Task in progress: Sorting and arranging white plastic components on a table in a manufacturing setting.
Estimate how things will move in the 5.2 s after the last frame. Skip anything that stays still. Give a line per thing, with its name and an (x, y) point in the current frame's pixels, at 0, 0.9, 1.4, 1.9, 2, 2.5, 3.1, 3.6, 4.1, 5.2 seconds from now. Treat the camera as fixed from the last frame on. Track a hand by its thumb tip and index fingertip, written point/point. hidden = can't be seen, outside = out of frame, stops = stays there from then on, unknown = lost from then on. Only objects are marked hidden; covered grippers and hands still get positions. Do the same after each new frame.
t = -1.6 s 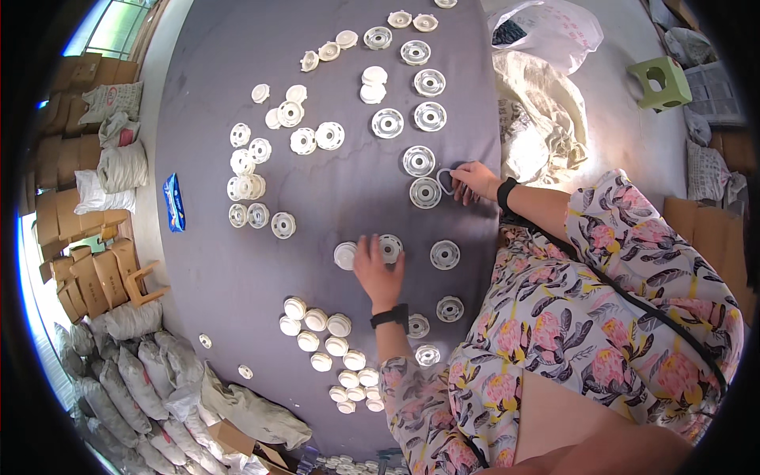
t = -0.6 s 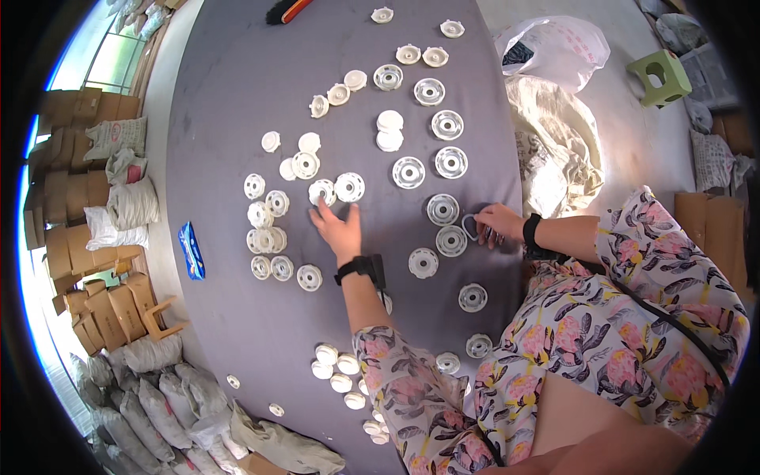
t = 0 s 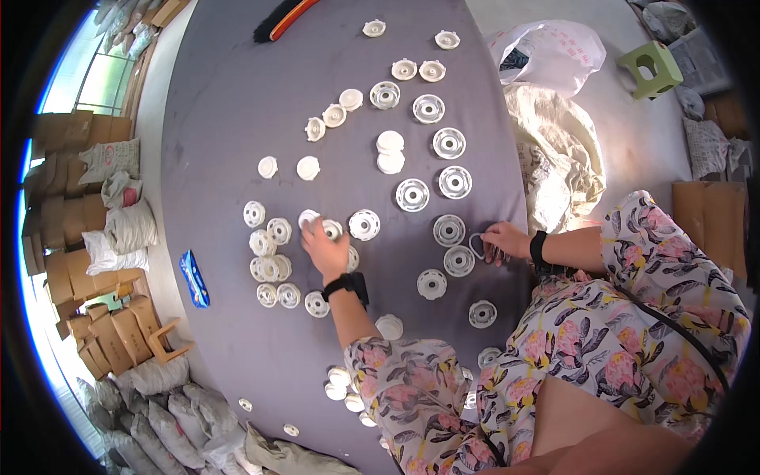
white perforated plastic disc: (348, 258) (367, 314) stops
white perforated plastic disc: (330, 230) (366, 286) stops
white plastic cap: (309, 221) (431, 233) (444, 227) (448, 236) (452, 230) stops
white plastic cap: (391, 162) (391, 162) (391, 162) (391, 162) (391, 162) (391, 162) (399, 197) (461, 258) (462, 254) (465, 261)
round white base with metal insert: (412, 195) (412, 195) (412, 195) (412, 195) (412, 195) (412, 195) (421, 214) (432, 244) (432, 244) (421, 247)
metal coil springs: (496, 255) (488, 247) (485, 248) (499, 213) (506, 187) (509, 185) (508, 184) stops
left hand: (344, 234)/(321, 218) (422, 234)/(421, 226) (446, 237)/(440, 225) (449, 242)/(434, 227) (455, 237)/(442, 223) (461, 232)/(449, 218) (408, 206)/(386, 195) (463, 266)/(446, 252) (466, 262)/(448, 249) (421, 249)/(410, 248)
right hand: (482, 237)/(487, 250) (474, 230)/(480, 242) (473, 231)/(479, 243) (482, 196)/(489, 212) (491, 168)/(494, 186) (494, 161)/(496, 184) (494, 162)/(495, 187) (490, 156)/(492, 180) stops

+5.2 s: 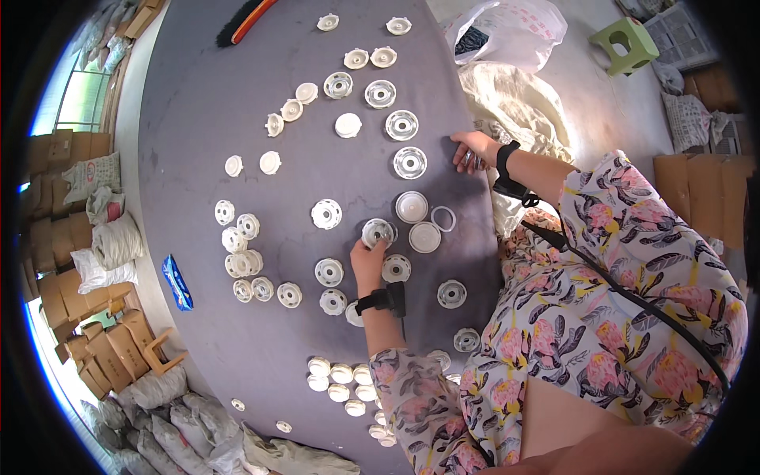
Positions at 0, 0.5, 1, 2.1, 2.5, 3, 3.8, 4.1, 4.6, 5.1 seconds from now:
round white base with metal insert: (378, 234) (369, 244) (369, 244) (371, 248) (380, 312) (386, 337) hidden hidden hidden hidden
white plastic cap: (270, 163) (270, 163) (275, 169) (370, 246) (380, 309) (385, 334) hidden hidden hidden hidden
stack of white perforated discs: (251, 262) (251, 262) (251, 262) (251, 262) (251, 262) (242, 281) (283, 254) stops
white plastic cap: (348, 125) (348, 125) (348, 125) (348, 125) (348, 125) (348, 125) (341, 128) (374, 99) (374, 108) (374, 108)
white plastic cap: (306, 93) (306, 93) (306, 93) (306, 93) (306, 93) (306, 93) (306, 93) (306, 93) (302, 101) (328, 94)
metal coil springs: (469, 159) (474, 162) (481, 167) (470, 160) (472, 159) (474, 169) (468, 179) (464, 183) (454, 155) (457, 143)
left hand: (384, 238)/(373, 238) (320, 224)/(299, 216) (287, 185)/(270, 173) (384, 251)/(365, 237) (381, 311)/(364, 301) (248, 273)/(230, 273) (348, 138)/(333, 123) (376, 113)/(362, 94) (305, 121)/(292, 103) (330, 113)/(313, 97)
right hand: (452, 138)/(457, 162) (454, 138)/(460, 164) (462, 143)/(469, 171) (453, 137)/(457, 163) (453, 135)/(459, 161) (456, 144)/(463, 172) (451, 152)/(456, 181) (447, 158)/(454, 186) (438, 135)/(445, 158) (438, 120)/(446, 143)

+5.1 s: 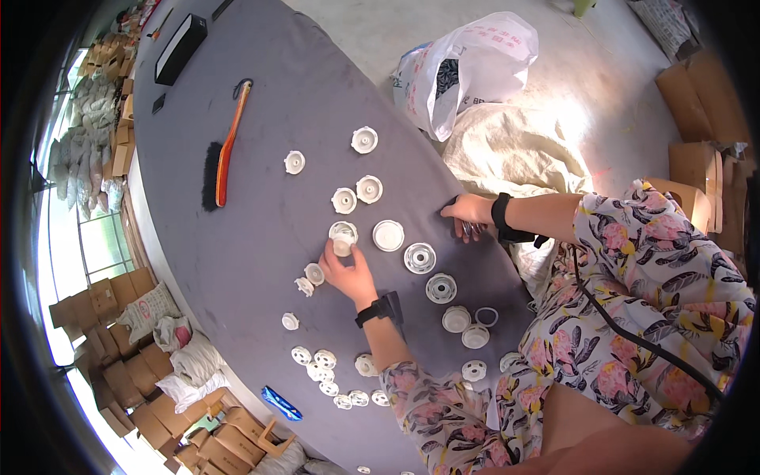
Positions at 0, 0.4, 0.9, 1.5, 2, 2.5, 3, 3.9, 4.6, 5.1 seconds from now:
white plastic cap: (342, 243) (338, 234) (319, 237) (334, 238) stops
white plastic cap: (315, 273) (315, 273) (315, 273) (333, 280) (417, 260) (419, 256) (415, 268) stops
white plastic cap: (304, 286) (304, 286) (304, 286) (304, 286) (304, 286) (304, 286) (313, 310) (439, 290) stops
left hand: (350, 248)/(328, 242) (347, 234)/(327, 231) (325, 232)/(318, 233) (342, 283)/(320, 273) (424, 255)/(406, 255) (439, 269)/(418, 254) (327, 293)/(307, 295) (439, 291)/(421, 282) (448, 292)/(426, 283) (311, 312)/(285, 316)

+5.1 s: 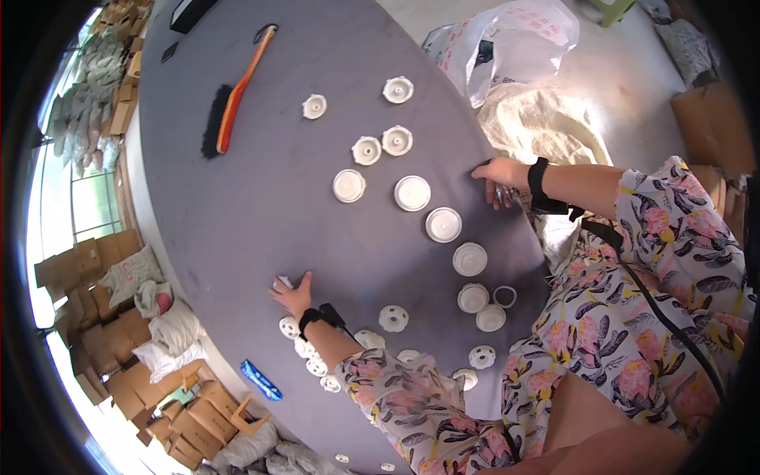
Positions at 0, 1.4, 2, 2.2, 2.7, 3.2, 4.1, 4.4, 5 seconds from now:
white plastic cap: (283, 284) (507, 323) stops
white plastic cap: (366, 150) (366, 150) (366, 150) (366, 150) (389, 136) (510, 329) (515, 380) (516, 385) (517, 387)
white plastic cap: (397, 140) (397, 140) (397, 140) (397, 140) (466, 249) (512, 335) (540, 371) (538, 375) (528, 375)
metal coil springs: (503, 194) (489, 171) (487, 180) hidden hidden hidden hidden hidden (542, 347)
left hand: (306, 272)/(276, 273) (515, 314)/(499, 318) (487, 312)/(476, 313) (492, 324)/(481, 326) (523, 343)/(514, 346) (514, 313)/(496, 311) (521, 368)/(505, 381) (542, 356)/(527, 351) (523, 373)/(508, 385)
right hand: (478, 172)/(493, 198) (471, 156)/(473, 168) (464, 175)/(471, 178) (430, 124)/(415, 94) (403, 122)/(392, 119) (513, 306)/(509, 303) (525, 348)/(530, 351) (522, 350)/(533, 353) (528, 356)/(531, 354)

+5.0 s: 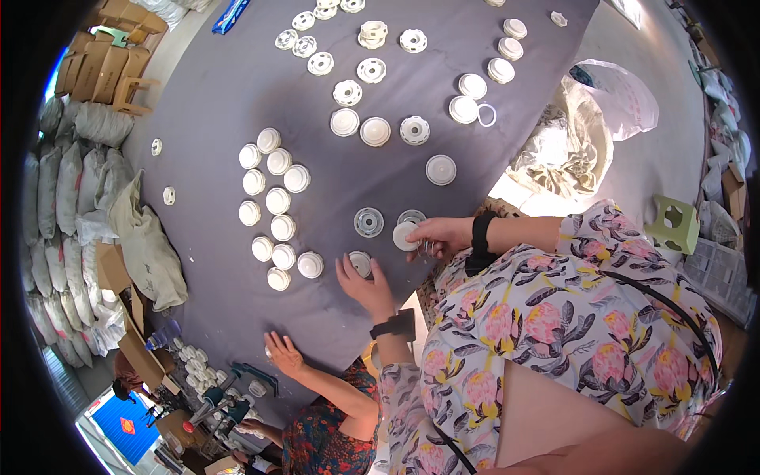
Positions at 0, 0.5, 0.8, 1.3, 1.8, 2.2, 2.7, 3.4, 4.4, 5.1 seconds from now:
white plastic cap: (359, 264) (395, 248) (402, 251) (394, 250) (358, 267) (361, 265) (355, 256) stops
white plastic cap: (406, 235) (399, 235) (406, 240) (406, 251) (405, 263) (404, 251) (413, 241) (454, 152) (541, 48) (449, 160)
white plastic cap: (558, 19) (558, 19) (558, 19) (558, 19) (558, 19) (558, 19) (558, 19) (558, 19) (552, 34) (460, 138)
left hand: (375, 263)/(349, 254) (401, 255)/(379, 243) (414, 254)/(395, 240) (386, 249)/(385, 242) (366, 265)/(347, 258) (371, 264)/(356, 253) (421, 247)/(403, 232) (460, 152)/(438, 141) (494, 143)/(485, 140) (460, 159)/(435, 132)
right hand: (409, 238)/(409, 246) (405, 237)/(400, 245) (404, 234)/(400, 244) (406, 244)/(399, 244) (403, 253)/(403, 256) (403, 241)/(405, 246) (410, 228)/(411, 236) (460, 148)/(453, 161) (536, 55)/(539, 47) (450, 135)/(433, 163)

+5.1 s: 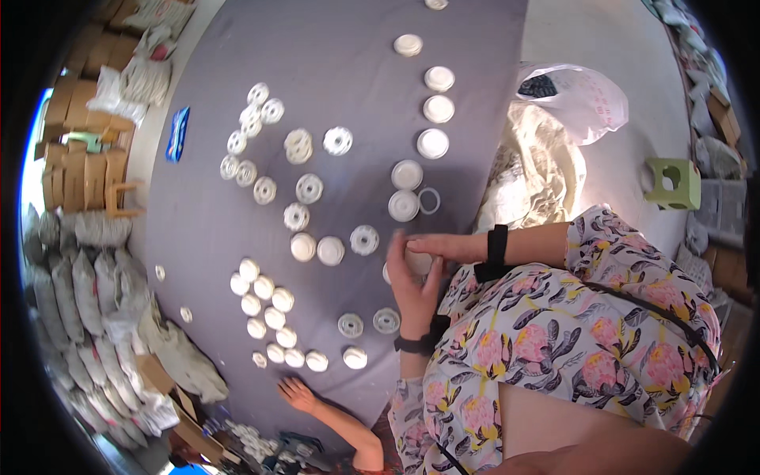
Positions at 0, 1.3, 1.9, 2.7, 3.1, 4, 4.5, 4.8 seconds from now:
white plastic cap: (417, 259) (356, 317) (363, 348) stops
white plastic cap: (419, 249) (410, 265) (433, 172) (426, 200) (450, 182) outside (410, 7) (410, 7)
metal coil springs: hidden (427, 274) (461, 148) (468, 101) (459, 68) (440, 9) (445, 15) (445, 15)
left hand: (425, 259)/(396, 241) (369, 309)/(340, 306) (362, 342)/(343, 342) (434, 215)/(431, 206) (431, 191)/(430, 183) (417, 278)/(411, 269) (413, 300)/(409, 290) (424, 304)/(422, 297)
right hand: (411, 234)/(404, 256) (418, 259)/(404, 250) (461, 130)/(449, 127) (466, 111)/(458, 91) (456, 160)/(446, 159) (445, 0)/outside (534, 100)/(530, 95) (545, 179)/(544, 174)

